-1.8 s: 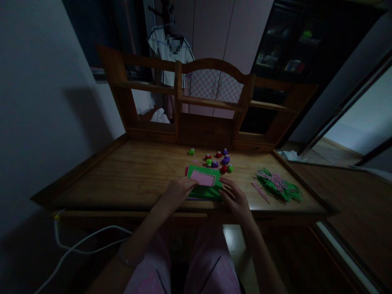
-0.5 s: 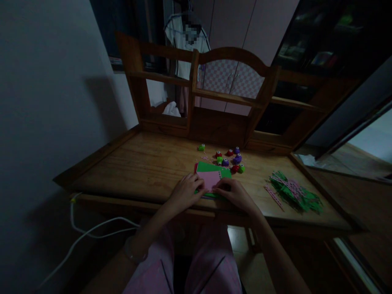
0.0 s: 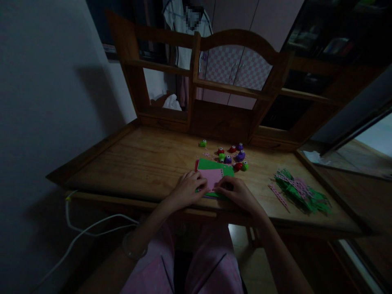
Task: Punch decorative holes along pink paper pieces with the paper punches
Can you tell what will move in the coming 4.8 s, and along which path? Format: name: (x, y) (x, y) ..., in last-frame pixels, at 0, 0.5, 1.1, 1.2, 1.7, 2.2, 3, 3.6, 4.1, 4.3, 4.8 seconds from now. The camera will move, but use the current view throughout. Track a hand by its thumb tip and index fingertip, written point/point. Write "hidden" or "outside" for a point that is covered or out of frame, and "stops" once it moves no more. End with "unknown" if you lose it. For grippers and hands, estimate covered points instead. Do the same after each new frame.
left hand: (210, 190)/(206, 190) (209, 191)/(207, 187) (202, 195)/(209, 182) (202, 200)/(212, 187) (198, 201)/(209, 190) (207, 208)/(215, 193) (196, 209)/(205, 195) (198, 210)/(206, 194) (199, 208)/(208, 195) (208, 210)/(214, 194) (199, 205)/(209, 194)
right hand: (217, 189)/(218, 188) (217, 189)/(218, 188) (218, 189)/(218, 188) (218, 190)/(218, 188) (218, 190)/(218, 188) (218, 189)/(218, 188) (219, 189)/(218, 186) (218, 204)/(210, 192) (233, 202)/(224, 190) stops

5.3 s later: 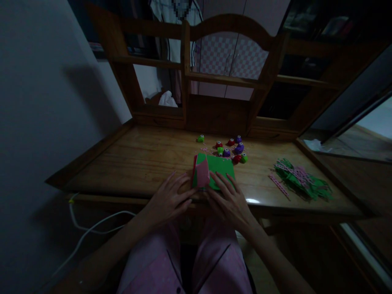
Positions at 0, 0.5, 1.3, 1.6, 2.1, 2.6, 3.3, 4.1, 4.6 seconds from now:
left hand: (188, 201)/(199, 189) (188, 201)/(198, 190) (194, 202)/(203, 191) (218, 205)/(222, 188) (196, 200)/(206, 189) (188, 201)/(199, 190) (187, 200)/(199, 190) (191, 171)/(195, 170) (202, 175)/(203, 173)
right hand: (213, 200)/(207, 186) (219, 197)/(211, 188) (233, 194)/(223, 184) (233, 194)/(224, 187) unknown

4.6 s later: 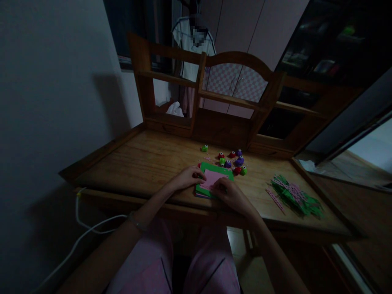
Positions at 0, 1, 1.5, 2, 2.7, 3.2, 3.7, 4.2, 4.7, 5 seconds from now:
pink punched paper strip: hidden hidden (204, 190) (205, 193) (220, 197) (215, 195) (224, 206) (250, 206) (274, 195) (274, 196)
left hand: (205, 182)/(206, 180) (199, 185)/(206, 181) (203, 186)/(207, 182) (205, 186)/(205, 181) (212, 186)/(205, 179) (212, 187)/(212, 183) (212, 188)/(212, 183) (213, 189)/(212, 182) (207, 191)/(214, 183) (216, 196)/(218, 182)
right hand: (213, 190)/(214, 189) (202, 186)/(201, 186) (207, 193)/(206, 193) (211, 195)/(210, 196) (233, 204)/(228, 200) (220, 192)/(217, 191) (229, 198)/(228, 198) (257, 201)/(254, 202) (281, 193)/(284, 184) (240, 195)/(235, 186)

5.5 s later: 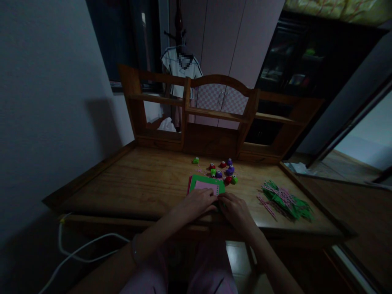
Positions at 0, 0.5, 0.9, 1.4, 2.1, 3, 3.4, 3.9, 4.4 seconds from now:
left hand: (216, 209)/(216, 203) (206, 200)/(210, 198) (207, 204)/(205, 198) (210, 199)/(206, 196) (209, 198)/(207, 196) (208, 199)/(210, 196) (202, 203)/(213, 202) (196, 204)/(209, 203) (189, 205)/(204, 203)
right hand: (221, 203)/(216, 201) (221, 202)/(216, 199) (217, 201)/(216, 201) (216, 199)/(216, 198) (216, 198)/(217, 198) (215, 198)/(216, 197) (216, 198)/(217, 197) (215, 198)/(217, 197) (218, 199)/(214, 192)

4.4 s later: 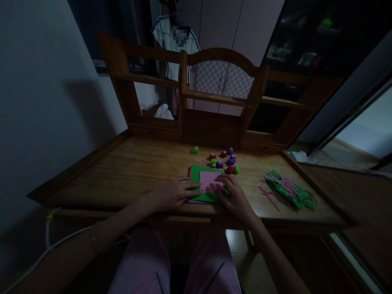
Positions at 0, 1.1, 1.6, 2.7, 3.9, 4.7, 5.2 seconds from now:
left hand: (189, 196)/(204, 194) (190, 201)/(206, 194) (194, 201)/(210, 193) (188, 201)/(204, 195) (202, 188)/(205, 179) (201, 188)/(205, 179) (200, 191)/(205, 179)
right hand: (219, 191)/(215, 183) (230, 201)/(222, 194) (230, 201)/(223, 196) (231, 202)/(223, 195) (202, 192)/(201, 191) (203, 194)/(202, 195) (208, 195)/(204, 188)

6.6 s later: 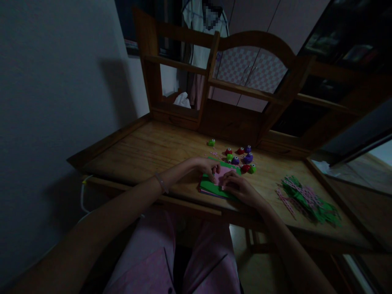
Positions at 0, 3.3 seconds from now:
pink paper sheet with punched edges: (223, 175) (231, 178)
pink punched paper strip: (222, 186) (241, 194)
left hand: (215, 184)/(219, 174) (233, 190)/(223, 181)
right hand: (225, 188)/(223, 187) (245, 195)/(243, 194)

